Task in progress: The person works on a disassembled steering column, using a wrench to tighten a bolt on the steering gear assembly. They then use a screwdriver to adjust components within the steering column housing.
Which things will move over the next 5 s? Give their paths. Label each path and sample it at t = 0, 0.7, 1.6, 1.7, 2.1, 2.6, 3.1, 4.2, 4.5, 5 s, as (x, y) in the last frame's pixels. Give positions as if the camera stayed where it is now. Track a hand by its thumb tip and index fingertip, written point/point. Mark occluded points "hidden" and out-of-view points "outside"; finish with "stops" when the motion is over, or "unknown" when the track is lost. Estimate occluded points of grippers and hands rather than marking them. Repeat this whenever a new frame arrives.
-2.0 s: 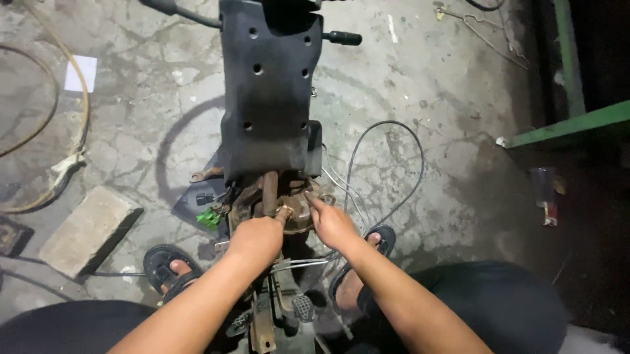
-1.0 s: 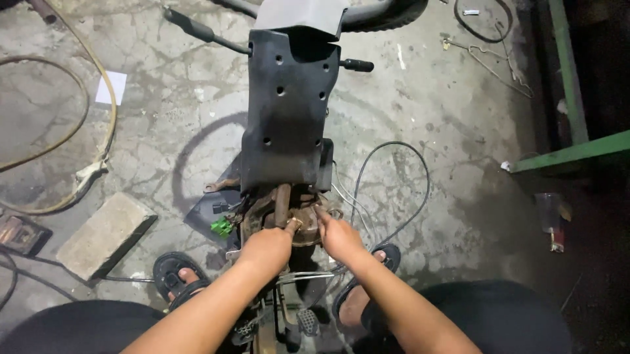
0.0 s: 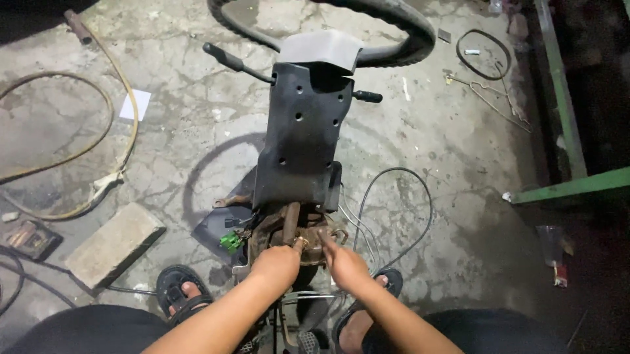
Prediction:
small brass wire brush: (299, 243) (300, 248) (310, 272) (309, 277) (309, 276) (307, 279) (296, 246) (305, 247) (306, 269) (297, 272)
left hand: (275, 269)/(301, 240) (287, 272)/(303, 246) (304, 297)/(312, 271) (307, 304)/(313, 278) (301, 303)/(310, 277) (300, 303)/(311, 277) (280, 267)/(293, 248) (283, 271)/(305, 242) (293, 287)/(298, 282) (281, 296)/(290, 285)
right hand: (323, 249)/(317, 230) (328, 238)/(318, 237) (312, 239)/(300, 227) (318, 242)/(305, 231) (316, 251)/(302, 236) (304, 237)/(307, 246) (318, 259)/(300, 236) (329, 255)/(324, 234) (328, 256)/(325, 231) (326, 256)/(319, 245)

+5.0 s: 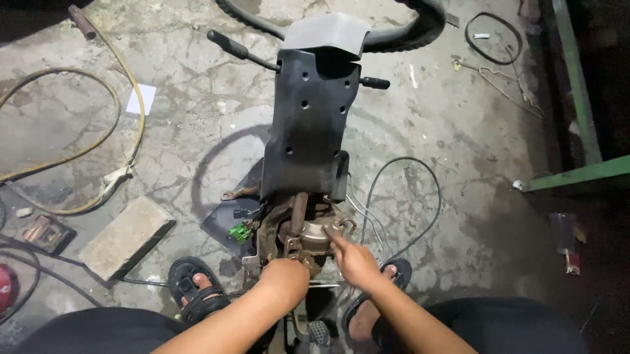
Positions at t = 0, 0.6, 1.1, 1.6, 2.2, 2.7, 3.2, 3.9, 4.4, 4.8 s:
small brass wire brush: (306, 263) (307, 274) (312, 281) hidden hidden hidden hidden (267, 238) (280, 239) (275, 239)
left hand: (290, 287)/(299, 276) (307, 297)/(309, 273) (313, 313)/(321, 281) (310, 323)/(311, 315) (306, 322)/(309, 310) (304, 328)/(310, 291) (301, 315)/(302, 307) (243, 265)/(270, 230) (255, 270)/(282, 233) (259, 265)/(273, 235)
right hand: (335, 247)/(328, 236) (323, 251)/(316, 231) (332, 230)/(330, 212) (289, 244)/(282, 230) (286, 239)/(279, 232) (286, 241)/(281, 237) (286, 242)/(281, 231) (320, 255)/(313, 239) (304, 248)/(303, 234) (304, 246)/(302, 236)

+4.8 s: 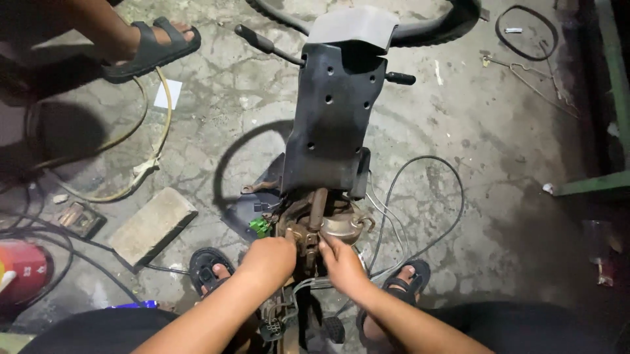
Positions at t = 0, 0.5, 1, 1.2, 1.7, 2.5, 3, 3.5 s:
left hand: (277, 259)/(290, 230) (277, 261)/(295, 232) (278, 262)/(293, 233) (278, 264)/(295, 232) (281, 263)/(292, 234) (276, 256)/(290, 238) (279, 251)/(284, 244) (278, 260)/(289, 234)
right hand: (321, 242)/(319, 232) (325, 246)/(313, 219) (332, 234)/(307, 219) (339, 217)/(313, 192) (328, 243)/(303, 220) (320, 231)/(321, 219) (319, 237)/(320, 228) (317, 236)/(318, 227)

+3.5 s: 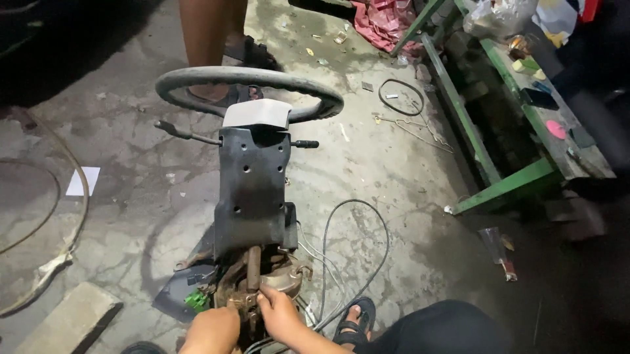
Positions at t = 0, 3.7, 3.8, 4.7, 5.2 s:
small brass wire brush: (232, 304) (254, 295) (255, 296) (265, 298) (266, 298)
left hand: (223, 332)/(232, 301) (260, 302)/(247, 299) unknown
right hand: (259, 295)/(260, 286) (283, 299)/(273, 281) (289, 294)/(276, 279) (287, 295)/(279, 279) (296, 286)/(284, 272)

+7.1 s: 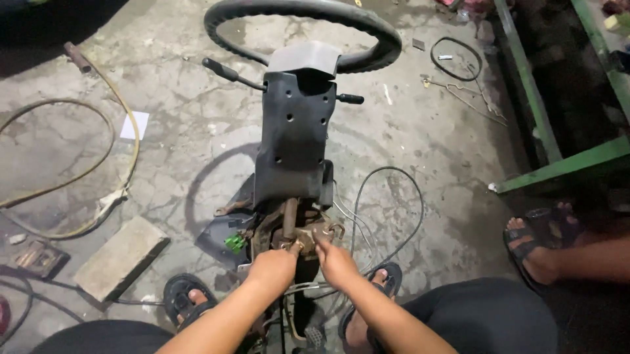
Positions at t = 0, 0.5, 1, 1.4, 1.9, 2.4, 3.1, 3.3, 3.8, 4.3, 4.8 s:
right hand: (319, 247)/(314, 232) (326, 246)/(319, 231) (328, 254)/(320, 236) (325, 247)/(319, 231) (326, 236)/(318, 226) (340, 234)/(334, 223) (344, 229)/(339, 220) (346, 230)/(341, 222) (343, 229)/(338, 219) (346, 231)/(344, 224) (347, 239)/(343, 237)

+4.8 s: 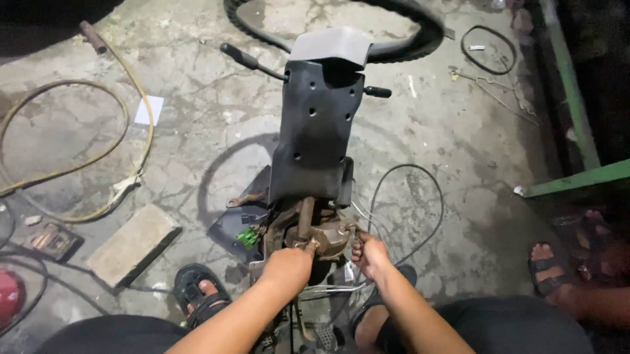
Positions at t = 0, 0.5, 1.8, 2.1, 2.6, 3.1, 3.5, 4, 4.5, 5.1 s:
small brass wire brush: (312, 245) (311, 245) (312, 247) (311, 244) (312, 243) (314, 255) (311, 266) (312, 265) (316, 249) (311, 246)
left hand: (283, 268)/(315, 240) (286, 268)/(315, 241) (286, 270)/(315, 242) (283, 271)/(314, 242) (283, 272)/(314, 241) (296, 282)/(316, 254) (292, 294)/(313, 267) (288, 293)/(314, 264) (293, 280)/(317, 250) (288, 275)/(309, 247)
right hand: (361, 238)/(358, 236) (359, 239)/(354, 238) (351, 241)/(347, 231) (352, 241)/(348, 231) (350, 238)/(345, 231) (337, 242)/(328, 226) (333, 243)/(328, 234) (336, 252)/(325, 230) (342, 239)/(335, 224) (334, 239)/(329, 227)

